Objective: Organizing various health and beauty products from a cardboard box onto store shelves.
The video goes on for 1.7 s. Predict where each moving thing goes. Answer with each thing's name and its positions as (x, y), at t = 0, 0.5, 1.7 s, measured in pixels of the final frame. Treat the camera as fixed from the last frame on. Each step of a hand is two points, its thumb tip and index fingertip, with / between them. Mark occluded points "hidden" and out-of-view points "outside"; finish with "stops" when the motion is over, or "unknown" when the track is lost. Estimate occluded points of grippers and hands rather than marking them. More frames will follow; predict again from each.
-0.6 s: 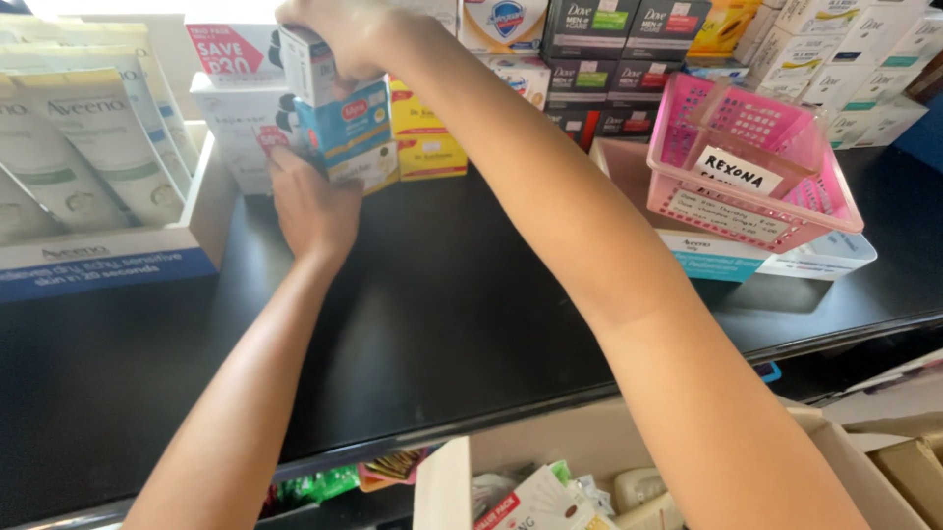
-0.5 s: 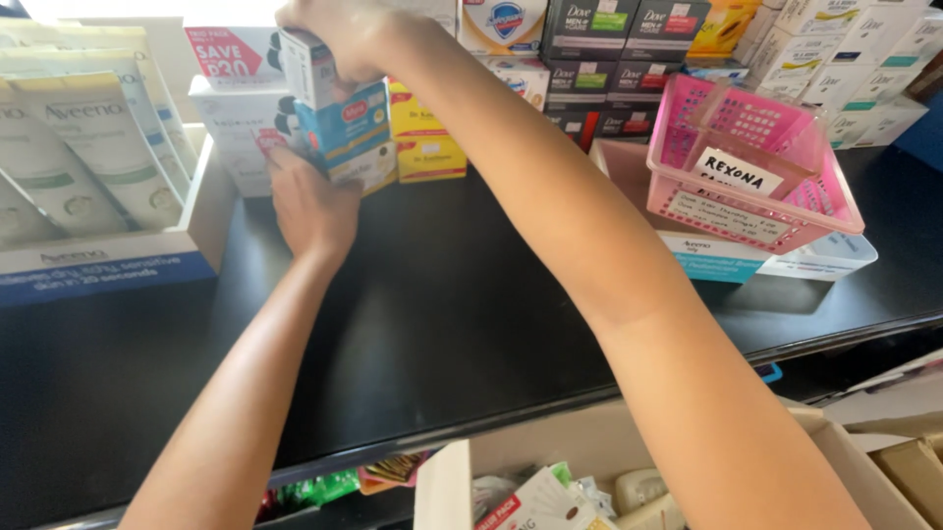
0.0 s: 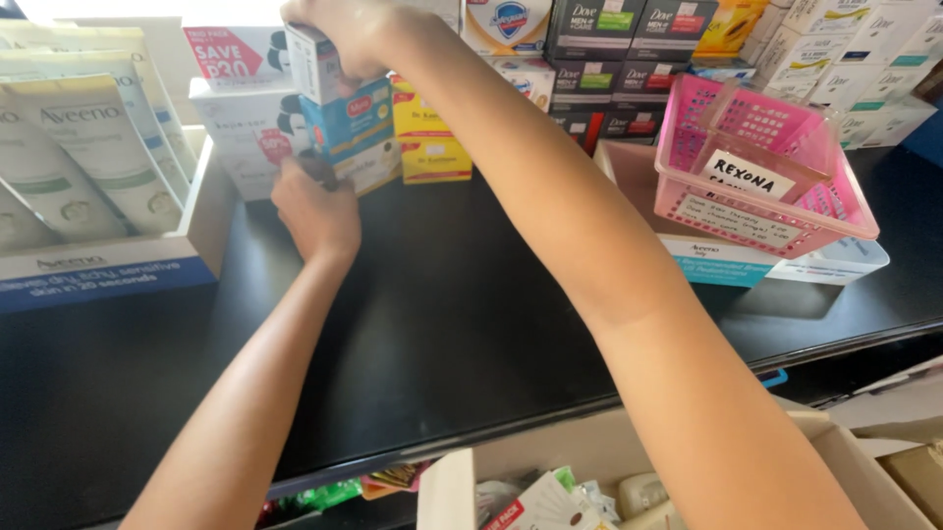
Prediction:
left hand: (345, 179)/(317, 171) (279, 97)/(251, 37) (298, 115)/(260, 56)

